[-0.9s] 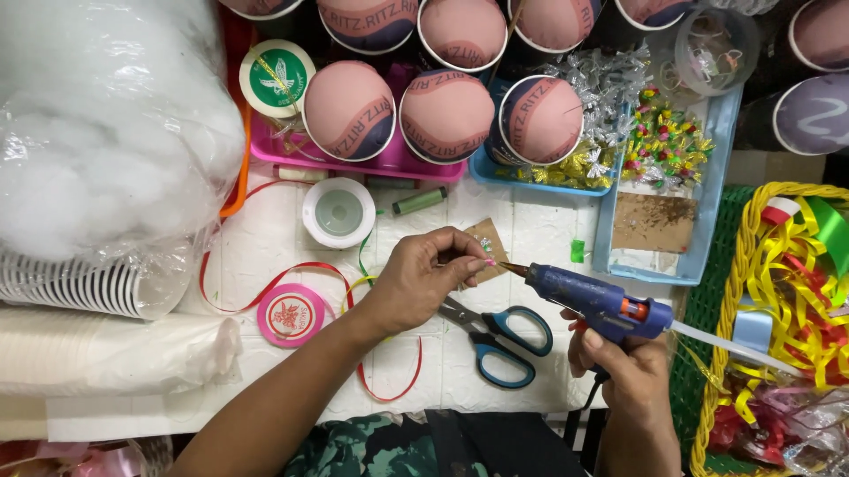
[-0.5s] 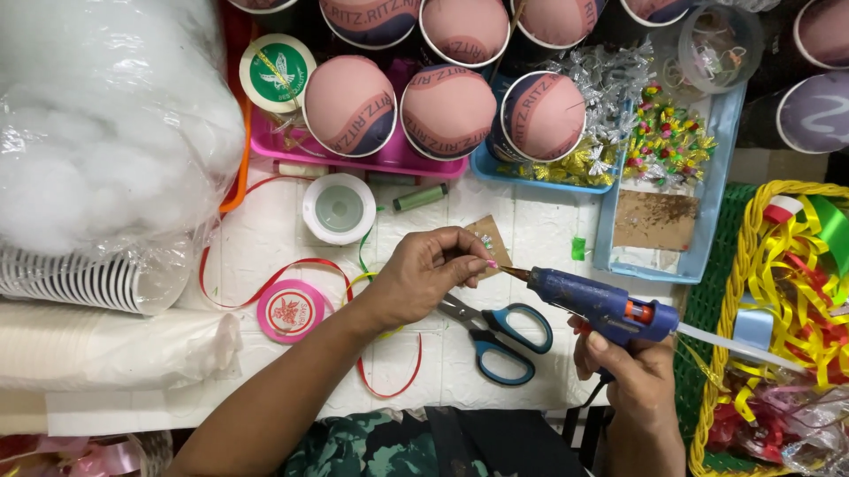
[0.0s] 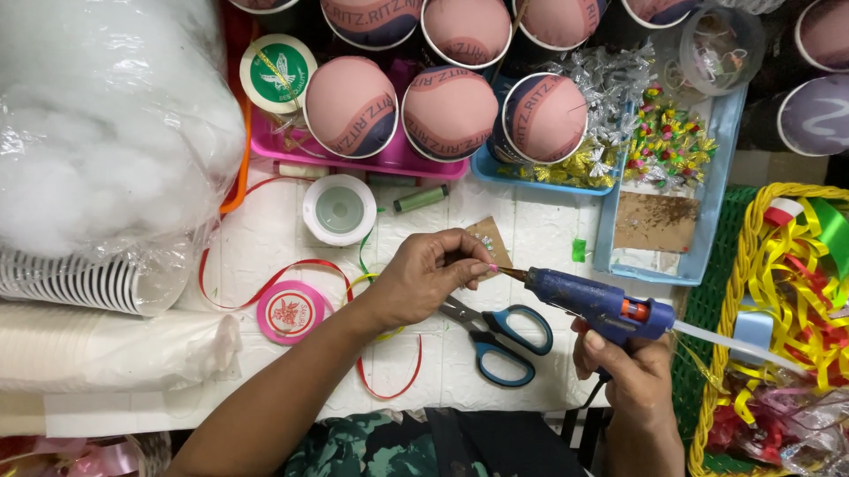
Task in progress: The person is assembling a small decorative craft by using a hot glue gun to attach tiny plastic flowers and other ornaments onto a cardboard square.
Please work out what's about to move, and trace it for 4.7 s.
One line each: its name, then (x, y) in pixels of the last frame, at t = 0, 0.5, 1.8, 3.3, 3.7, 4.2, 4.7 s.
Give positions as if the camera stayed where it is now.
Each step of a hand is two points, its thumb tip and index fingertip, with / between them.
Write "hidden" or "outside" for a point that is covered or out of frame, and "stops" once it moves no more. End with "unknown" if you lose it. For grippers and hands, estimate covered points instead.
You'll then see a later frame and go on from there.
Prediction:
blue hot glue gun: (604, 306) (605, 306) (602, 306) (667, 292) (705, 243) (705, 220) (693, 217)
left hand: (486, 265)/(490, 266) (488, 267)/(490, 267) (487, 265)/(492, 265) (487, 256)/(487, 255) (485, 255)/(482, 253) (475, 253)/(472, 256) (481, 256)/(485, 258)
right hand: (590, 336)/(577, 330) (588, 335)/(593, 359) (586, 334)/(584, 350) (643, 325)/(637, 313) (688, 275)/(690, 278) (698, 251)/(720, 257) (643, 280)/(644, 275)

